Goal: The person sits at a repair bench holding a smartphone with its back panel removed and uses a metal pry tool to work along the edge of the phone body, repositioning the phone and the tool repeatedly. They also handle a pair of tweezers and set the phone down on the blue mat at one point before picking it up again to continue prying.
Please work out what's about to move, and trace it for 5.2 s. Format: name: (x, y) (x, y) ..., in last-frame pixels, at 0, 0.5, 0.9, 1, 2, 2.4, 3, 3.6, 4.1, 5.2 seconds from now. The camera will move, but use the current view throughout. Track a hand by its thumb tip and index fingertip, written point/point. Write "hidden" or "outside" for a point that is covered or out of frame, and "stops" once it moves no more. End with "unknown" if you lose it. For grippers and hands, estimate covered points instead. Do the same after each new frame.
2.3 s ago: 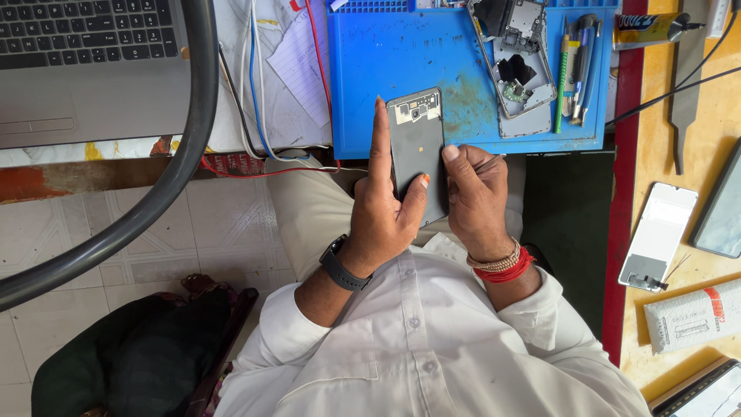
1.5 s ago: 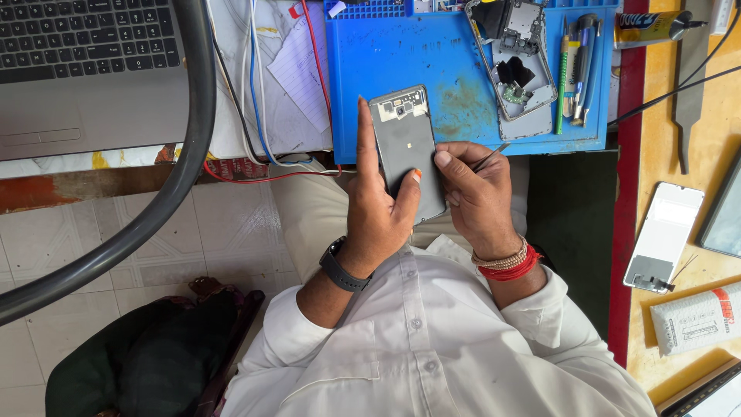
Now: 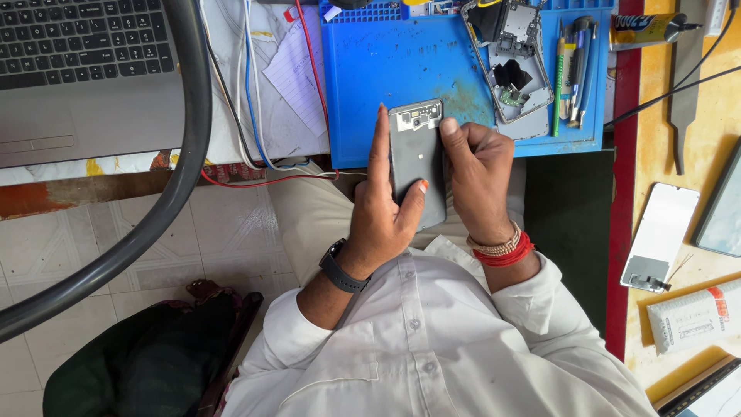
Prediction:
dark smartphone body with exposed internals: (417, 164) (410, 165) (402, 172) (403, 173) (411, 181) (402, 177) (387, 163) (396, 176) stops
metal tweezers: (478, 146) (474, 150) (470, 153) (466, 156) (509, 169) (576, 189) (490, 171) (451, 196) (448, 205) (449, 206)
left hand: (422, 181)/(377, 112) (415, 176)/(401, 137) (409, 171)/(406, 143) (408, 172)/(404, 143) (412, 180)/(393, 115) (403, 176)/(392, 127) (383, 150)/(336, 87) (395, 171)/(346, 119) (395, 172)/(349, 120) (396, 172)/(354, 123)
right hand: (448, 124)/(443, 158) (438, 149)/(436, 141) (423, 149)/(433, 129) (425, 150)/(433, 125) (478, 147)/(478, 156) (545, 163)/(530, 179) (470, 168)/(467, 158) (434, 177)/(443, 175) (428, 182)/(430, 178) (429, 181)/(438, 182)

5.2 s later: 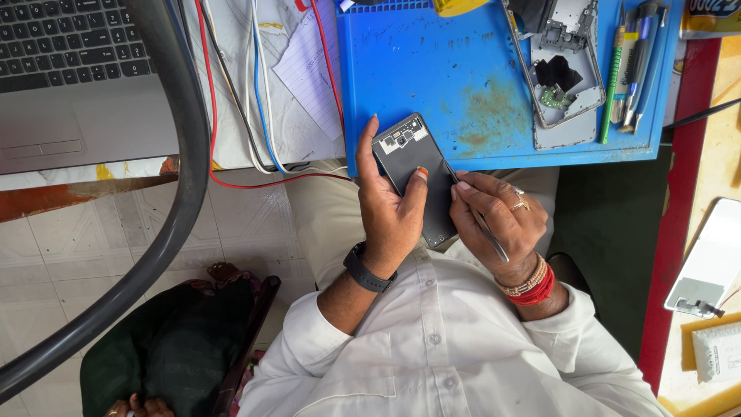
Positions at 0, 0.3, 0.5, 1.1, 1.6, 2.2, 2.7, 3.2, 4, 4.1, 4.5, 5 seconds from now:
metal tweezers: (478, 214) (476, 215) (472, 203) (467, 182) (475, 196) (470, 178) (488, 158) (494, 173) (491, 168) (485, 158) (488, 156) (485, 146)
left hand: (419, 172)/(375, 119) (419, 172)/(376, 121) (419, 172)/(382, 120) (424, 170)/(390, 119) (427, 168)/(391, 117) (429, 167)/(393, 116) (429, 165)/(393, 113) (429, 164)/(389, 113) (428, 163)/(393, 112) (428, 164)/(393, 113) (428, 164)/(394, 112) (428, 160)/(391, 106)
right hand: (457, 184)/(466, 188) (456, 184)/(464, 186) (450, 177)/(455, 173) (443, 157)/(449, 154) (451, 166)/(455, 164) (448, 152)/(450, 148) (458, 140)/(468, 138) (460, 149)/(473, 149) (457, 147)/(467, 148) (454, 136)/(462, 136) (457, 134)/(465, 132) (456, 126)/(462, 124)

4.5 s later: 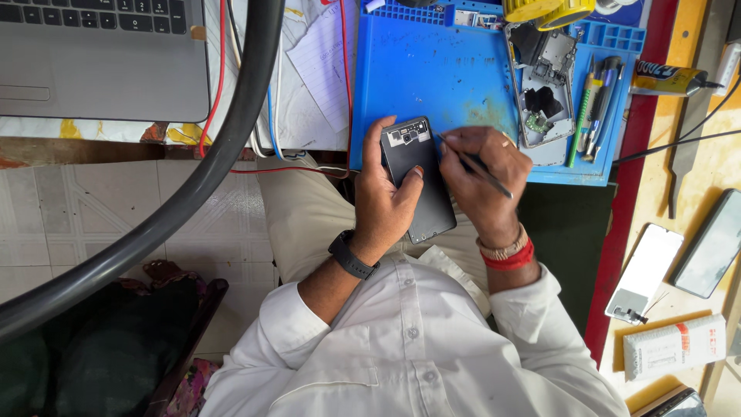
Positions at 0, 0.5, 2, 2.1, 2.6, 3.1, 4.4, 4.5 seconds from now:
metal tweezers: (475, 167) (472, 158) (432, 170) (432, 170) (469, 162) (461, 165) (467, 172) (466, 173)
right hand: (448, 145)/(457, 143) (448, 137)/(455, 135) (404, 152)/(414, 149) (404, 152)/(414, 147) (441, 137)/(450, 139) (437, 138)/(450, 142) (442, 146)/(455, 152) (443, 147)/(456, 151)

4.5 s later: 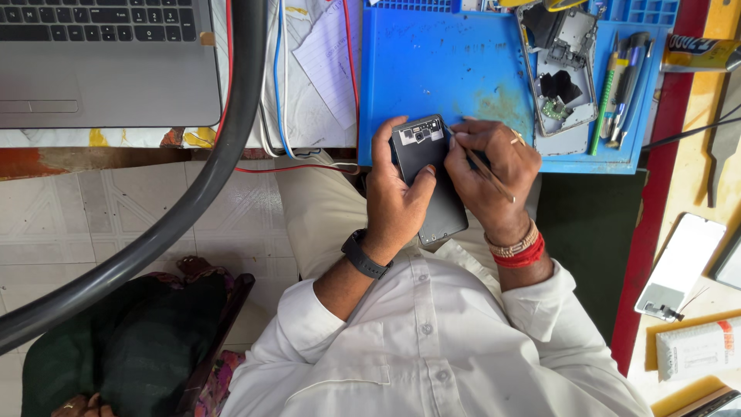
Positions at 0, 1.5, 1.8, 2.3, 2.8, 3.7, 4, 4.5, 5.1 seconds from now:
dark smartphone body with exposed internals: (430, 180) (430, 180) (429, 180) (430, 178) (431, 179) (430, 178) (429, 177) (429, 176) (433, 194)
metal tweezers: (480, 166) (476, 162) (476, 161) (484, 156) (494, 182) (493, 182) (486, 189) (505, 203) (503, 178)
left hand: (429, 167)/(403, 116) (429, 170)/(405, 119) (428, 169)/(404, 119) (429, 167)/(404, 117) (430, 167)/(405, 116) (430, 167)/(406, 117) (428, 165)/(405, 115) (427, 166)/(406, 114) (434, 184)/(418, 120)
right hand: (456, 139)/(468, 144) (447, 135)/(457, 137) (447, 133)/(458, 137) (460, 134)/(470, 134) (467, 157)/(477, 158) (467, 157)/(476, 158) (463, 159)/(473, 160) (474, 175)/(483, 179) (479, 180)/(464, 167)

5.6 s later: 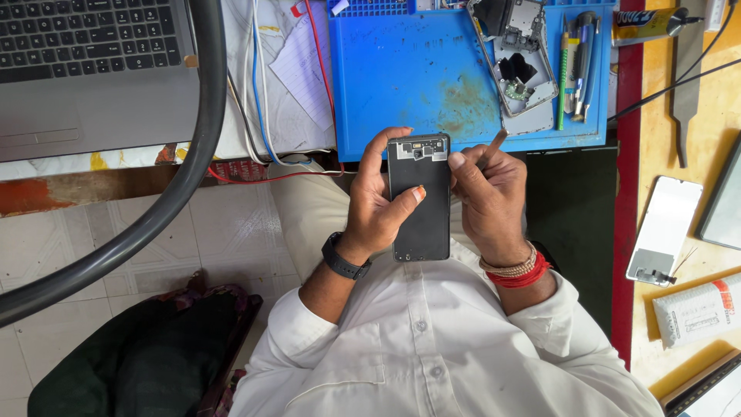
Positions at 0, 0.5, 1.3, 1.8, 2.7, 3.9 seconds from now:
dark smartphone body with exposed internals: (419, 197) (408, 175) (399, 176) (402, 177) (409, 183) (391, 164)
metal tweezers: (482, 160) (504, 122) (436, 152) (438, 154) (461, 142) (512, 131)
left hand: (419, 188)/(403, 128) (406, 163)/(381, 111) (396, 165)/(372, 115) (400, 166)/(375, 116) (406, 179)/(386, 129) (387, 150)/(358, 93)
right hand: (459, 158)/(460, 174) (488, 129)/(466, 135) (436, 137)/(431, 131) (442, 142)/(438, 139) (417, 163)/(430, 139) (480, 136)/(474, 123)

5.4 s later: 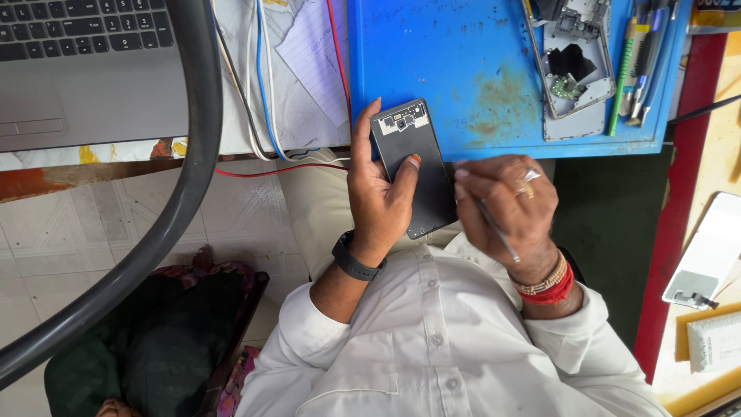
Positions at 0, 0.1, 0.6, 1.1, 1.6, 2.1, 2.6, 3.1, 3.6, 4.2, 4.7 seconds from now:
dark smartphone body with exposed internals: (415, 168) (414, 169) (433, 198) (411, 172) (414, 169) (415, 166) (417, 166) (423, 166) (426, 165) (427, 163) (419, 167)
metal tweezers: (489, 217) (519, 213) (520, 179) (558, 125) (487, 206) (479, 199) (476, 203) (479, 187) (487, 167) (504, 109) (525, 180)
left hand: (411, 158)/(375, 99) (410, 159)/(375, 100) (434, 189)/(423, 109) (409, 161)/(384, 97) (412, 159)/(373, 108) (415, 156)/(376, 105) (418, 156)/(379, 105) (421, 156)/(384, 103) (423, 153)/(383, 103) (423, 150)/(387, 98) (416, 155)/(384, 96)
right hand: (462, 177)/(463, 173) (480, 181)/(486, 186) (473, 177)/(474, 186) (541, 132)/(507, 119) (458, 174)/(468, 173) (453, 163)/(464, 167) (453, 167)/(462, 171) (455, 151)/(462, 159) (453, 135)/(462, 140) (455, 102)/(462, 102) (477, 163)/(484, 164)

